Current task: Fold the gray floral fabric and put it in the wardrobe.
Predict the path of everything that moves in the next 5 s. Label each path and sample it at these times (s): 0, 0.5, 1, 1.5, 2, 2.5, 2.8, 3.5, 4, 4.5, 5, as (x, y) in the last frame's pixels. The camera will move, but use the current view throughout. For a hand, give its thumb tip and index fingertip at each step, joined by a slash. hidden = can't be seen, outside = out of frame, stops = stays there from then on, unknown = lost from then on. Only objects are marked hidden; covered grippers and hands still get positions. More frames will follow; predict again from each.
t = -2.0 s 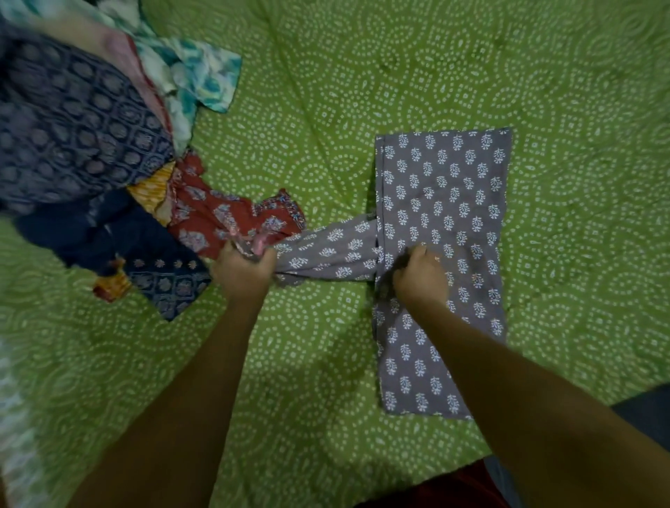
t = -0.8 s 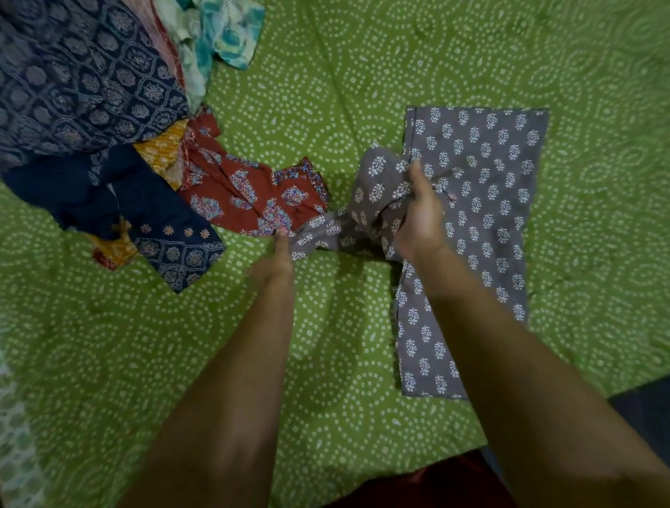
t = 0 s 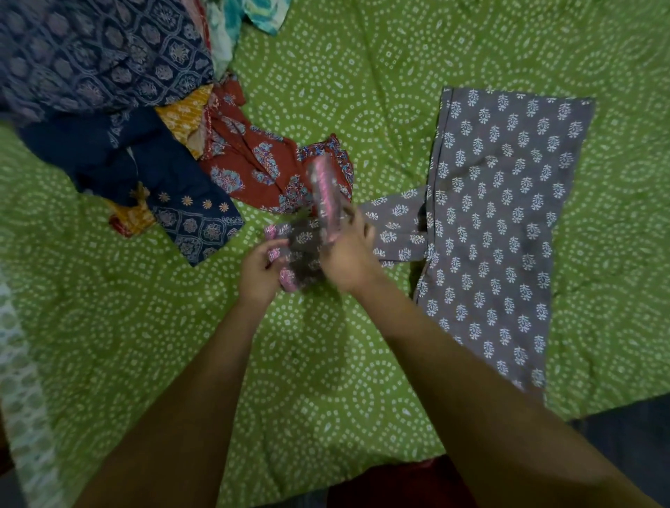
gray floral fabric: (484, 236) (480, 229) (478, 230) (501, 234) (503, 236) (492, 234) (493, 232) (503, 182) (487, 226) (486, 232) (483, 225)
left hand: (284, 254)/(289, 243) (290, 244)/(289, 244) (295, 255)/(268, 236) (366, 248)/(363, 198) (481, 262)/(460, 228) (482, 271)/(462, 223) (440, 318)/(471, 278) (446, 204)/(447, 230) (428, 281)/(426, 294) (445, 249)/(426, 255) (475, 277)/(462, 243)
right hand: (329, 243)/(334, 204) (390, 204)/(382, 186) (404, 202)/(408, 207) (431, 204)/(402, 219) (538, 277)/(536, 284) (530, 298)/(535, 306) (543, 335)/(532, 303) (547, 229)/(537, 248) (534, 310)/(539, 328) (524, 267)/(527, 272) (481, 265)/(485, 235)

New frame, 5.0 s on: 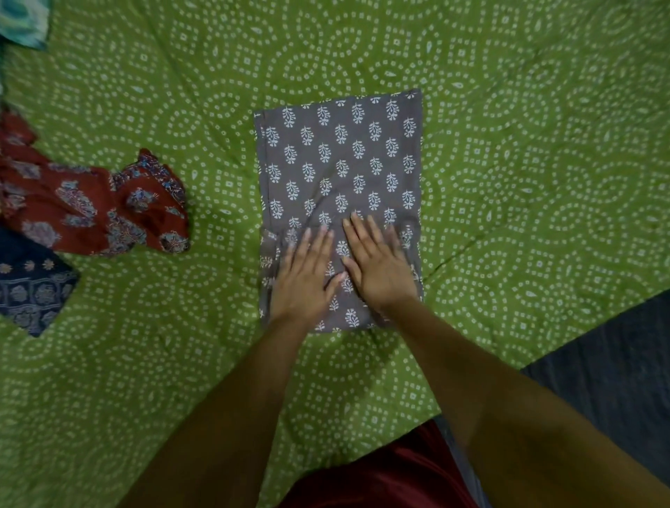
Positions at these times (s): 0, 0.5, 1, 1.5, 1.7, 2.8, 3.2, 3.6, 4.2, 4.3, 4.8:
gray floral fabric: (340, 209) (343, 217) (339, 213) (340, 171) (340, 154) (333, 156) (330, 156) (334, 156) outside hidden hidden
left hand: (343, 269)/(326, 234) (327, 203)/(325, 159) (253, 268)/(313, 253) (282, 194)/(296, 212) (282, 151)/(299, 158) (274, 135)/(232, 124) (317, 111)/(284, 78) (306, 169)/(263, 137) (396, 330)/(391, 353) outside unknown
right hand: (347, 254)/(348, 219) (373, 192)/(369, 157) (434, 266)/(392, 249) (419, 189)/(422, 201) (411, 175)/(411, 184) (394, 110)/(416, 98) (341, 120)/(359, 81) (378, 155)/(413, 140) unknown

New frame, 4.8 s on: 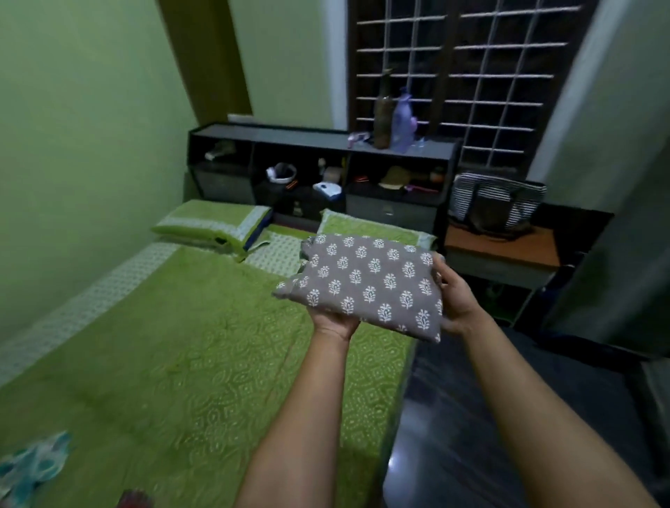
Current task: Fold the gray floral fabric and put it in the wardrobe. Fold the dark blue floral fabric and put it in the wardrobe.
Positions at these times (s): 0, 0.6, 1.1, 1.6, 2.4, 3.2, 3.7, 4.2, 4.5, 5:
gray floral fabric: (366, 283) (550, 248) outside outside outside outside outside stops
left hand: (321, 272)/(337, 257) (511, 195)/(521, 222) outside outside outside outside outside outside outside outside
right hand: (420, 263)/(394, 271) (609, 227)/(592, 237) outside outside outside outside outside outside outside outside

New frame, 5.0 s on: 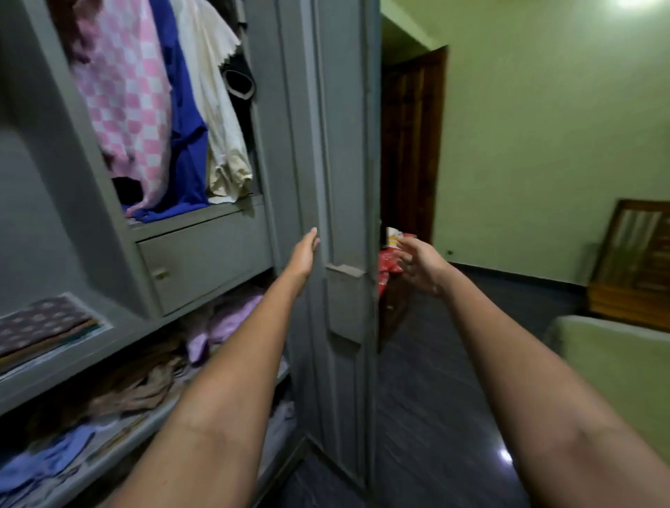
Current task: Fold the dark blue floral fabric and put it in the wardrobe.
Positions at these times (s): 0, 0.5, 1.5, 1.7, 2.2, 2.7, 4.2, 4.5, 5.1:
left hand: (310, 233)/(311, 236) (464, 235)/(461, 237) (505, 177)/(499, 181) (507, 158)/(503, 161) (527, 161)/(525, 164) (651, 146)/(656, 149) outside outside outside
right hand: (393, 241)/(381, 247) (593, 269)/(584, 271) (577, 194)/(581, 200) (574, 173)/(573, 180) (582, 172)/(580, 176) outside outside outside outside

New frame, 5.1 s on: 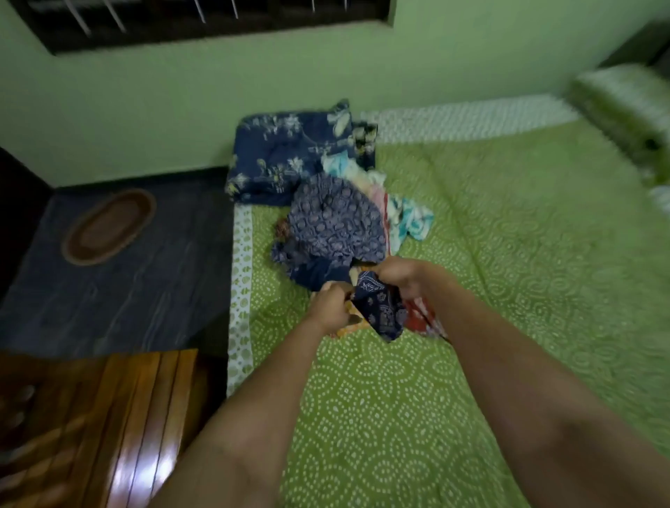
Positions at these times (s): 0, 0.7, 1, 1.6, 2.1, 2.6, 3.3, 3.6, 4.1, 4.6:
dark blue patterned fabric: (337, 241) (391, 365) (380, 325) (393, 265) (364, 302) (369, 243) (398, 277) (401, 268) (443, 323) (473, 299)
left hand: (359, 319)/(354, 291) (408, 175)/(411, 187) (408, 87)/(397, 155) (512, 166)/(460, 130) (337, 59)/(318, 78) unknown
right hand: (372, 286)/(369, 296) (536, 288)/(455, 273) (491, 264)/(485, 260) outside/(517, 1) (465, 163)/(454, 204) (500, 101)/(422, 137) (447, 88)/(514, 129) (560, 108)/(582, 155) (602, 163)/(598, 186) outside/(638, 84)

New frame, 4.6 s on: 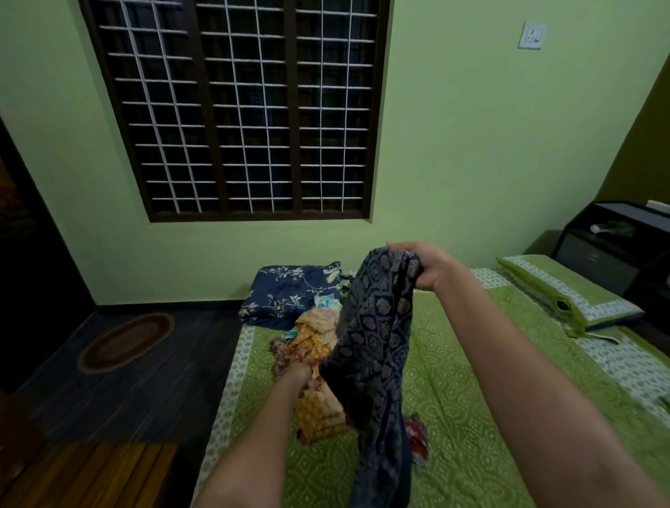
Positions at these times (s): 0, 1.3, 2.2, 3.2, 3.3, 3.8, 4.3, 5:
dark blue patterned fabric: (375, 361) (358, 351) (343, 383) (339, 387) (340, 387) (351, 326) (349, 310) (396, 272)
left hand: (310, 357)/(314, 367) (253, 240)/(255, 246) (250, 301)/(240, 313) (238, 324)/(238, 314) (240, 323)/(239, 314) (232, 222)/(230, 222) (232, 206)/(233, 207) (400, 143)/(396, 131)
right hand: (383, 246)/(377, 257) (447, 244)/(439, 252) (433, 296)/(432, 307) (434, 312)/(434, 307) (433, 314)/(435, 308) (460, 227)/(469, 227) (457, 219)/(465, 218) (405, 128)/(397, 125)

